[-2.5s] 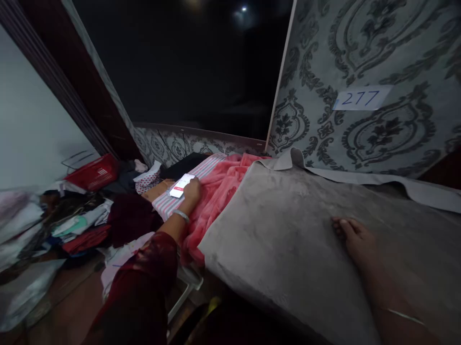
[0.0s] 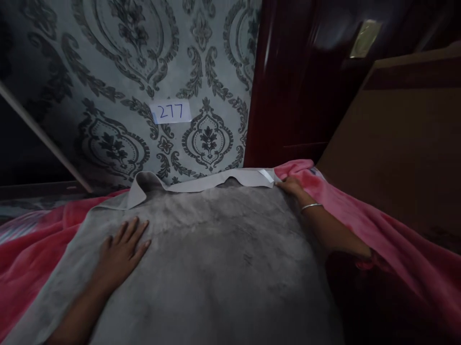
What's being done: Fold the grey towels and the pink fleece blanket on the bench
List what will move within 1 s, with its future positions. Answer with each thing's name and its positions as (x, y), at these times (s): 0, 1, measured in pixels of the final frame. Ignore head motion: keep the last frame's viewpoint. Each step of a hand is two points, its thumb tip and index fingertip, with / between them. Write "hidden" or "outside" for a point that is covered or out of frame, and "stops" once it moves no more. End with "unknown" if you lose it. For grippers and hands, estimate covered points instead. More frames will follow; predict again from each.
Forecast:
left hand: (143, 241)/(145, 224) (163, 236)/(162, 218)

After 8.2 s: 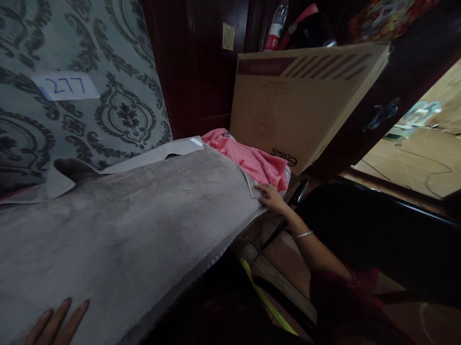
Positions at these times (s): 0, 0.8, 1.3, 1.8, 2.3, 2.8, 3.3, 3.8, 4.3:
grey towel: (122, 220) (129, 228) (141, 235) (163, 224) (161, 228) (158, 229) (160, 225) stops
right hand: (259, 199)/(252, 188) (244, 199)/(236, 187) (262, 187)/(262, 188) (262, 189)/(261, 190) (265, 204)/(258, 192) (267, 200)/(256, 191) (195, 189)/(192, 177) (176, 201)/(173, 191) (206, 175)/(203, 168)

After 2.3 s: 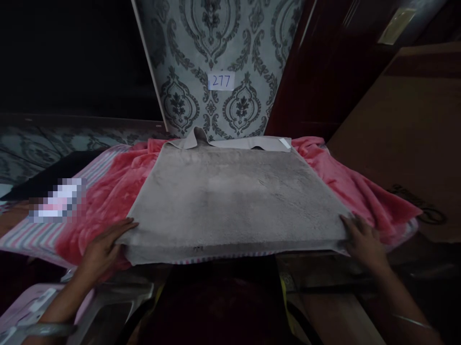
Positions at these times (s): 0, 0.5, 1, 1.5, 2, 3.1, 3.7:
left hand: (119, 242)/(135, 226) (118, 236)/(136, 219) (205, 183)/(203, 172) (213, 182)/(207, 172) (223, 174)/(218, 164) (199, 168)/(196, 160) (200, 174)/(196, 166)
right hand: (346, 236)/(343, 218) (351, 234)/(339, 216) (271, 178)/(273, 167) (250, 181)/(250, 172) (286, 172)/(284, 164) (268, 167)/(267, 160) (281, 171)/(278, 165)

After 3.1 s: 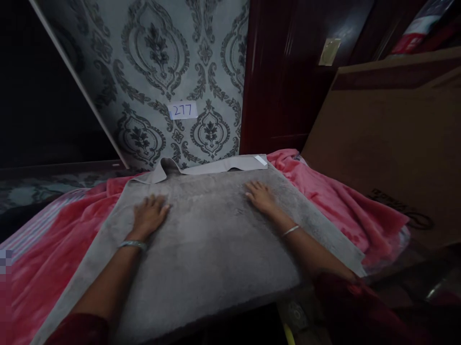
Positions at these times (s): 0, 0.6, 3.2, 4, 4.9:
grey towel: (205, 228) (205, 228) (205, 228) (217, 228) (208, 227)
left hand: (170, 207)/(167, 198) (173, 212)/(169, 202) (110, 275)/(110, 264) outside/(88, 309) outside/(22, 311)
right hand: (248, 193)/(246, 184) (263, 192)/(260, 185) (319, 308)/(316, 296) (338, 271)/(322, 246) (367, 229)/(354, 222)

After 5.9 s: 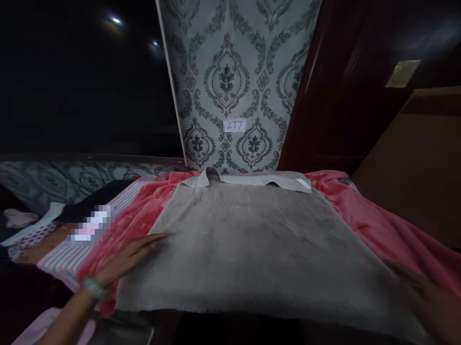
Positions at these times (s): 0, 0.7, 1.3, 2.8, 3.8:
grey towel: (249, 238) (245, 227) (244, 223) (250, 225) (253, 232)
left hand: (156, 245)/(169, 239) (206, 179)/(202, 172) (200, 174)/(195, 172) (243, 207)/(241, 198) (158, 231)/(154, 228)
right hand: (375, 262)/(363, 253) (281, 183)/(282, 176) (286, 178)/(290, 173) (265, 208)/(263, 199) (258, 224)/(257, 212)

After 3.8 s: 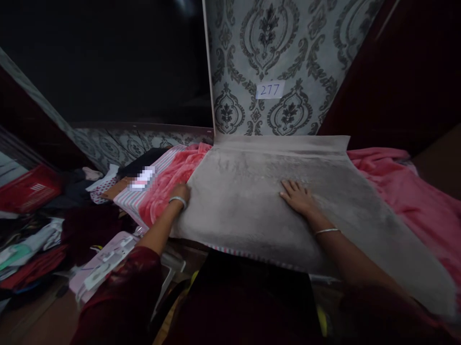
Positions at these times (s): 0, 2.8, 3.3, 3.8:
grey towel: (274, 199) (262, 199) (261, 195) (255, 200)
left hand: (190, 188)/(186, 186) (192, 173)/(190, 178) (203, 158)/(199, 165) (224, 156)/(218, 151)
right hand: (280, 193)/(281, 183) (391, 212)/(387, 219) (364, 178)/(365, 184) (354, 162)/(356, 169)

